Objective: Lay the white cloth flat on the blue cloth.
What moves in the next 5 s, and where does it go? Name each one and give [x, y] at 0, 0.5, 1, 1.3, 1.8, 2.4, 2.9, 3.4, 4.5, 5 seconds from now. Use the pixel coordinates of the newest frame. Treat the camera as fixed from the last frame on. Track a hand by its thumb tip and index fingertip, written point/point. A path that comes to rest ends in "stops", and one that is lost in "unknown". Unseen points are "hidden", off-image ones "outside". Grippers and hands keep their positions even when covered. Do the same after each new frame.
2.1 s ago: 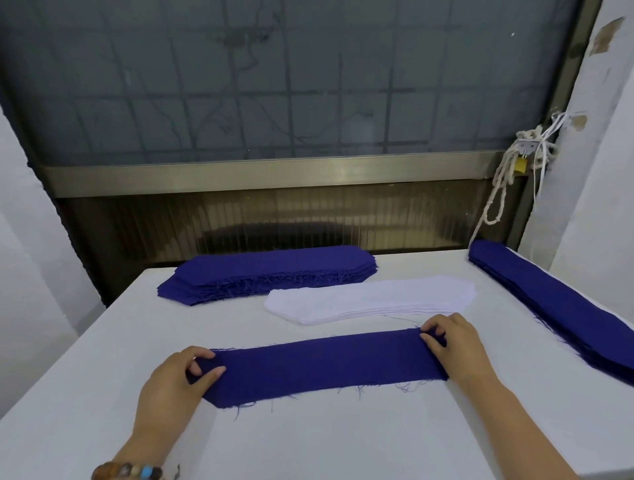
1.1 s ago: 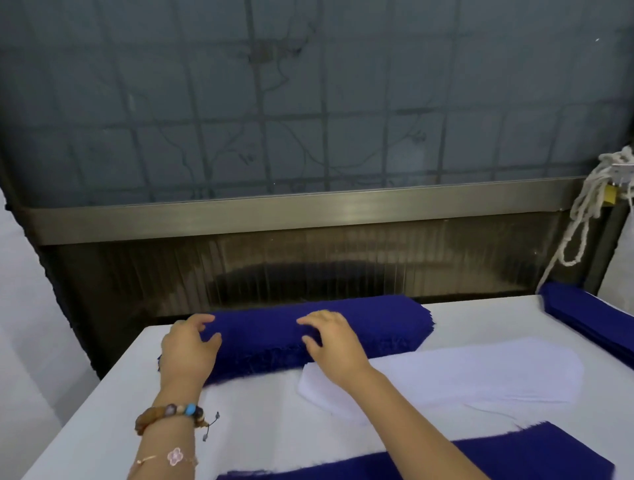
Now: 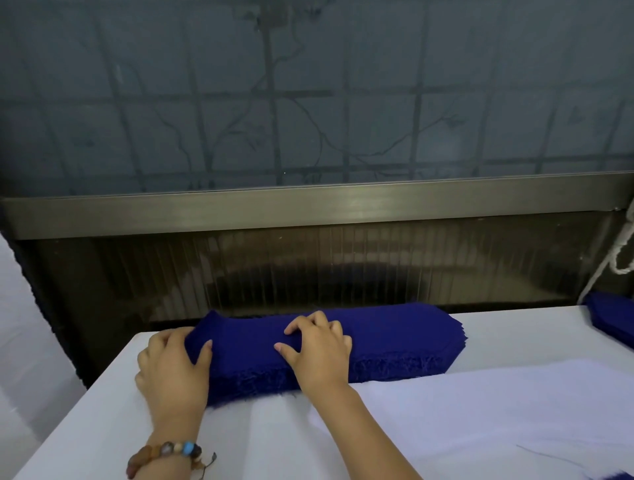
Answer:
blue cloth strip: [325, 336] [328, 336] [316, 332] [314, 333] [315, 333] [325, 334] [322, 330] [373, 358] outside outside
left hand: [206, 343]/[189, 333] [201, 325]/[202, 325] [199, 305]/[215, 298] [186, 311]/[199, 301] [174, 325]/[183, 309] [209, 335]/[217, 320] [199, 341]/[200, 319] [211, 374]/[209, 343] outside outside
right hand: [274, 339]/[286, 325] [276, 337]/[287, 324] [294, 330]/[296, 298] [339, 321]/[339, 311] [421, 318]/[423, 313] [440, 312]/[446, 322] [448, 304]/[449, 312] [530, 340]/[537, 363] outside outside

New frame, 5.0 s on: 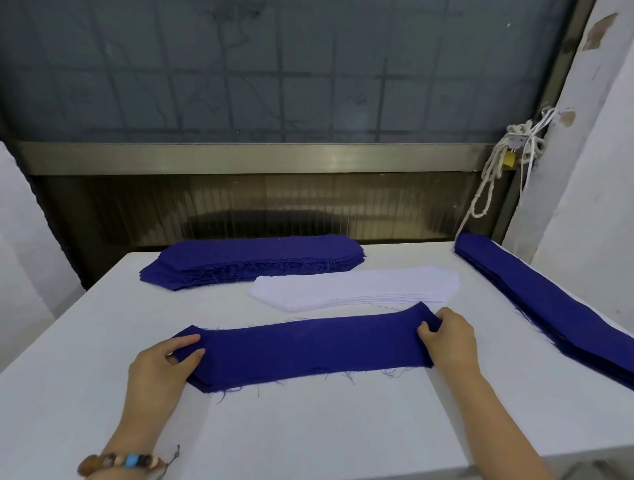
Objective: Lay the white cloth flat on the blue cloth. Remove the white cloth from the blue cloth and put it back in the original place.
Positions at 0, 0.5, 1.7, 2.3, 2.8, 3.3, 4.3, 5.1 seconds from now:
left hand: [199, 352]/[202, 340] [193, 349]/[200, 338] [174, 353]/[175, 340] [169, 354]/[180, 342] [198, 351]/[206, 337] [242, 304]/[243, 295] [281, 284]/[284, 281] [284, 294]/[294, 291]
right hand: [427, 324]/[437, 332] [431, 321]/[439, 329] [443, 321]/[437, 319] [450, 326]/[440, 322] [430, 323]/[423, 323] [417, 300]/[412, 302] [363, 283]/[368, 282] [370, 280]/[360, 255]

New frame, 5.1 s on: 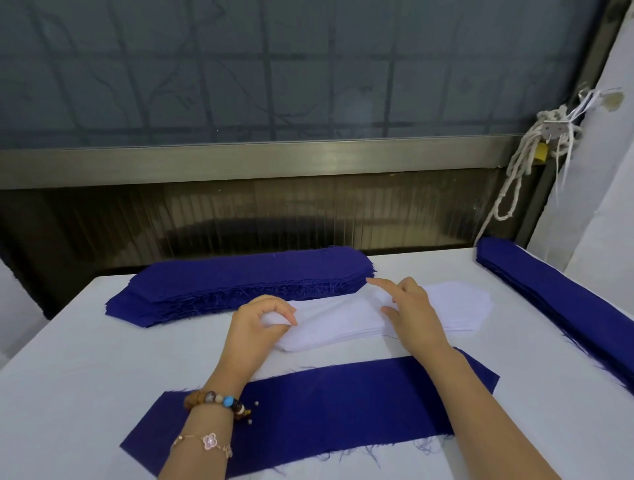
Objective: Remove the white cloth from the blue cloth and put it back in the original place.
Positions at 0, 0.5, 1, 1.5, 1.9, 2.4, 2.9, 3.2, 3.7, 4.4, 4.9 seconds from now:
white cloth strip: [367, 311] [369, 311] [359, 310] [365, 310] [365, 311] [363, 308] [349, 314] [335, 348] [326, 388] [321, 396] [320, 395]
left hand: [281, 329]/[293, 328] [282, 309]/[283, 307] [268, 308]/[274, 303] [267, 309]/[268, 301] [258, 310]/[259, 302] [255, 313]/[261, 304] [215, 317]/[222, 303] [185, 352]/[191, 337] [173, 400]/[184, 389] [179, 415]/[181, 399] [174, 416]/[174, 397]
right hand: [385, 304]/[371, 274] [398, 294]/[400, 289] [458, 295]/[461, 293] [473, 294]/[474, 290] [466, 284]/[468, 287] [469, 280]/[477, 285] [467, 294]/[477, 313] [469, 320]/[483, 341] [471, 360]/[489, 379] [468, 357]/[483, 375] [466, 363]/[473, 368]

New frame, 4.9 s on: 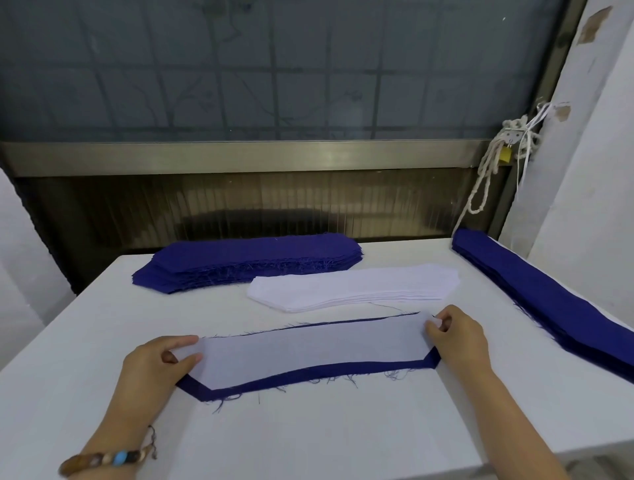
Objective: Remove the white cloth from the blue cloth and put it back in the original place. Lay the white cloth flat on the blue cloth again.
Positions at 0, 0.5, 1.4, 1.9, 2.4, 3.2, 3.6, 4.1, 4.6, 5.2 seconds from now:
left hand: [197, 355]/[197, 341] [181, 362]/[191, 340] [224, 370]/[222, 347] [269, 281]/[262, 270] [275, 282]/[273, 275] [278, 280]/[271, 269] [274, 278]/[266, 266] [265, 283]/[257, 274] [263, 274]/[258, 270] [275, 271]/[284, 266]
right hand: [432, 323]/[437, 326] [431, 323]/[437, 313] [396, 336]/[405, 333] [368, 278]/[367, 279] [323, 292]/[330, 286] [327, 288]/[331, 290] [322, 288]/[330, 289] [322, 289]/[332, 289] [322, 289]/[332, 289] [318, 284]/[319, 246]

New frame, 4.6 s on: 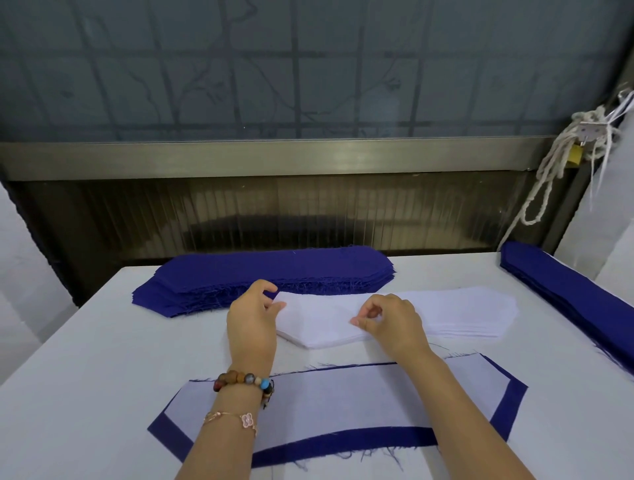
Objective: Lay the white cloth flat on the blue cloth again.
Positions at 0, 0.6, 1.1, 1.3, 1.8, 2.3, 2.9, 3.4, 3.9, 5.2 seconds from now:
white cloth strip: [394, 313] [393, 312] [386, 311] [381, 310] [381, 311] [382, 308] [363, 323] [339, 375] [339, 382] [336, 381]
left hand: [279, 298]/[274, 294] [293, 297]/[306, 293] [286, 295]/[295, 292] [285, 300]/[293, 296] [281, 304]/[285, 293] [269, 303]/[279, 296] [232, 326]/[232, 314] [202, 385]/[205, 375] [207, 397]/[206, 375] [172, 404]/[183, 384]
right hand: [349, 317]/[361, 318] [345, 311]/[347, 265] [412, 297]/[417, 295] [452, 297]/[456, 298] [497, 295]/[499, 308] [501, 290]/[504, 306] [499, 315]/[508, 339] [491, 365]/[516, 388] [485, 369]/[502, 384] [502, 373]/[493, 371]

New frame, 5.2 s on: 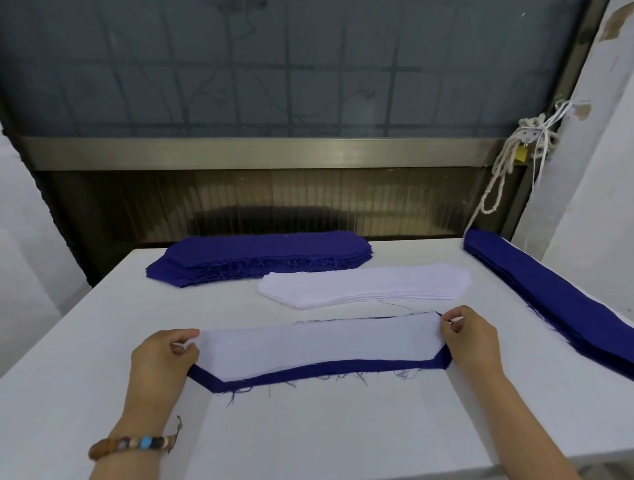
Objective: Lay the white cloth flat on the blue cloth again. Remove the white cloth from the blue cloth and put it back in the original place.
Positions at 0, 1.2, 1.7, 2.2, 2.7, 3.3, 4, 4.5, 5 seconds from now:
white cloth strip: [321, 341] [321, 343] [322, 355] stops
left hand: [188, 349]/[196, 334] [188, 352]/[196, 348] [203, 268]/[208, 265] [204, 252]/[203, 247] [202, 249]/[178, 242] [202, 249]/[180, 241] [186, 248]/[185, 240] [177, 240]/[177, 233] [174, 237]/[166, 231]
right hand: [451, 326]/[445, 324] [437, 323]/[433, 323] [349, 272]/[344, 271] [282, 246]/[279, 245] [271, 249]/[280, 241] [271, 249]/[278, 237] [263, 248]/[269, 236] stops

